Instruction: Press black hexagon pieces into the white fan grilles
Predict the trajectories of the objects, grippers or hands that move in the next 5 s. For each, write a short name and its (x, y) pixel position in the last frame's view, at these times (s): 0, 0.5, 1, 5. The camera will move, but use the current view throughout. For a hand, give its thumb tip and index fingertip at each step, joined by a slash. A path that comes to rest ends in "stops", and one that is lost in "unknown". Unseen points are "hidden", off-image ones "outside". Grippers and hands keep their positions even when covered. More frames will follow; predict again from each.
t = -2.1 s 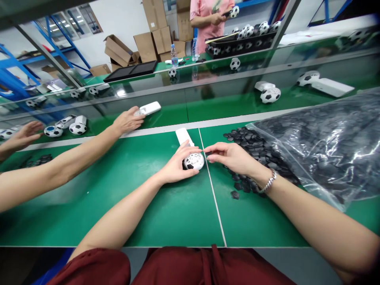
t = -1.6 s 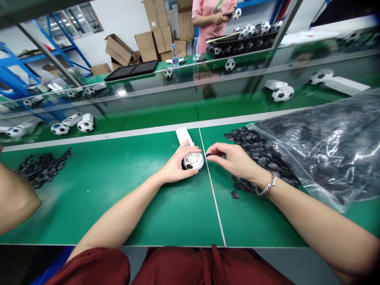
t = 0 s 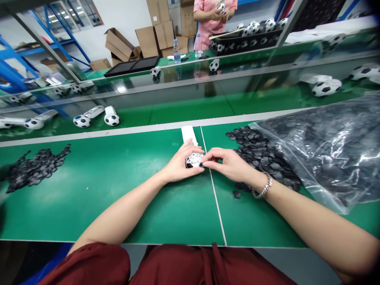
white soccer-ball handheld fan: (192, 150) (193, 149) (196, 149) (182, 105)
left hand: (204, 171)/(205, 155) (201, 168)/(205, 157) (203, 172)/(198, 151) (194, 151)/(192, 146)
right hand: (204, 163)/(203, 164) (202, 162)/(206, 163) (229, 157)/(228, 155) (238, 151)/(233, 123)

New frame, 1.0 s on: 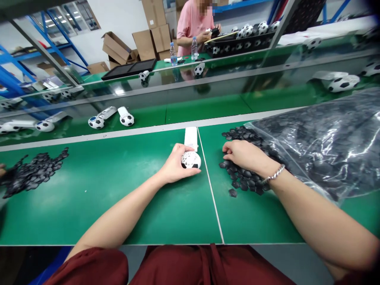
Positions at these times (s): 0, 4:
white soccer-ball handheld fan: (191, 150) (176, 108)
left hand: (200, 172)/(195, 152) (191, 152)/(189, 147)
right hand: (226, 156)/(224, 155) (231, 151)/(225, 124)

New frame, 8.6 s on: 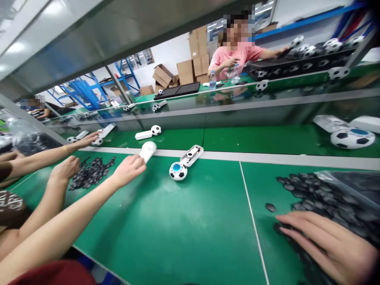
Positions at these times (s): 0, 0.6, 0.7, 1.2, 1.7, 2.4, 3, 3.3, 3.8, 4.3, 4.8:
white soccer-ball handheld fan: (185, 163) (185, 163) (188, 164) (217, 197) (226, 191) (234, 207) (236, 206) (235, 206) (228, 202) (228, 203) (229, 205)
white soccer-ball handheld fan: (146, 154) (117, 182) stops
black hexagon piece: hidden hidden hidden hidden (276, 218) (263, 230) (252, 225) (253, 223) (240, 220) (237, 223) hidden
black hexagon piece: hidden hidden hidden hidden hidden hidden hidden hidden hidden (276, 228) (271, 235)
left hand: (141, 166)/(146, 169) (163, 196)/(166, 170) (180, 189)/(180, 162) (212, 218)/(235, 202) (242, 210)/(230, 181) (247, 226)/(249, 192) (253, 229)/(250, 197) (251, 228)/(249, 195) (229, 212)/(254, 199) (259, 232)/(263, 214) (270, 236)/(268, 234)
right hand: (287, 237)/(275, 221) (277, 232)/(268, 223) (276, 230)/(266, 215) (276, 227)/(274, 225) (282, 222)/(271, 210) (268, 235)/(265, 233) (257, 228)/(258, 207) (265, 223)/(261, 205) (279, 231)/(276, 230) (276, 230)/(278, 227) (277, 243)/(275, 236)

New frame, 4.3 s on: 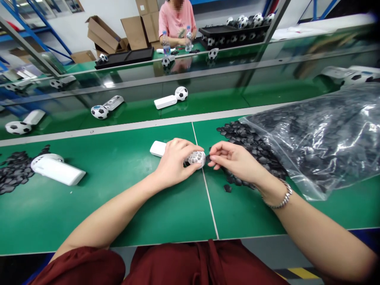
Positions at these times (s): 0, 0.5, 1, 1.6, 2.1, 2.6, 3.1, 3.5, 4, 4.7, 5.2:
white soccer-ball handheld fan: (181, 154) (180, 153) (181, 153) (180, 153) (180, 153) (183, 152) (190, 148) (191, 148) stops
black hexagon piece: (210, 157) (205, 160) (208, 157) (199, 166) (198, 165) (197, 166) (186, 165) (186, 164) (186, 165) hidden hidden
black hexagon piece: hidden hidden hidden hidden hidden hidden hidden (204, 157) (203, 160) (199, 164) (195, 165)
left hand: (201, 164)/(203, 151) (205, 162)/(204, 162) (204, 163)/(202, 158) (202, 174)/(200, 148) (200, 170)/(199, 150) (201, 173)/(200, 149) (194, 171)/(202, 148) (193, 171)/(202, 150) (194, 171)/(202, 150) (199, 168)/(202, 153) (201, 172)/(203, 153)
right hand: (209, 157)/(211, 156) (208, 163)/(207, 161) (207, 160)/(201, 150) (206, 166)/(198, 168) (199, 165)/(198, 151) (216, 144)/(216, 143) (217, 146)/(209, 146) (208, 158)/(203, 158) (205, 159)/(203, 160) (198, 163)/(202, 163) (221, 153)/(219, 153)

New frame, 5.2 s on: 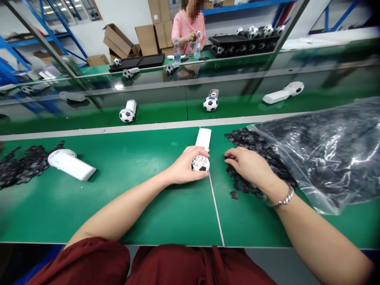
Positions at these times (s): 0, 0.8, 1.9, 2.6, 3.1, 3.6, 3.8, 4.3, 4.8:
white soccer-ball handheld fan: (202, 153) (210, 155) (213, 158) (212, 158) (212, 159) (212, 158) (212, 158) (213, 157) (183, 95)
black hexagon piece: (202, 169) (193, 167) (193, 167) (191, 167) (191, 167) (191, 166) (191, 166) (192, 168) hidden
black hexagon piece: hidden (210, 163) (205, 168) (204, 170) (208, 168) (205, 171) (203, 170) (204, 169) hidden
left hand: (208, 175)/(210, 157) (203, 175)/(206, 154) (204, 174)/(207, 159) (202, 177)/(206, 156) (201, 177)/(206, 157) (202, 177)/(206, 157) (204, 177)/(207, 157) (204, 174)/(207, 158) (185, 105)/(179, 98)
right hand: (228, 158)/(226, 158) (216, 164)/(211, 164) (205, 168)/(207, 167) (205, 173)/(203, 175) (211, 167)/(209, 168) (210, 169)/(204, 170) (207, 169)/(205, 171) (205, 168)/(209, 169) (236, 157)/(237, 148)

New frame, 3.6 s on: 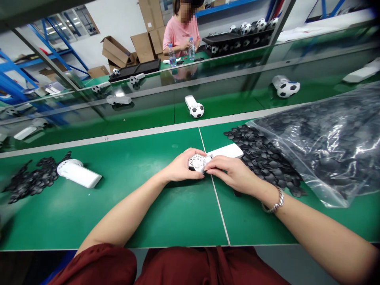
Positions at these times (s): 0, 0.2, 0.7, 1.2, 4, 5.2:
white soccer-ball handheld fan: (212, 158) (212, 158) (213, 157) (180, 98) (227, 86) (227, 86)
white soccer-ball handheld fan: (119, 100) (119, 100) (119, 100) (119, 100) (157, 84) (198, 180)
left hand: (203, 177)/(206, 157) (205, 178)/(207, 157) (205, 174)/(207, 159) (183, 108)/(176, 102) (161, 98)/(157, 96) (203, 171)/(205, 146)
right hand: (210, 170)/(205, 171) (208, 169)/(205, 171) (206, 168)/(209, 169) (237, 155)/(237, 146) (230, 150)/(224, 152) (214, 165)/(214, 165)

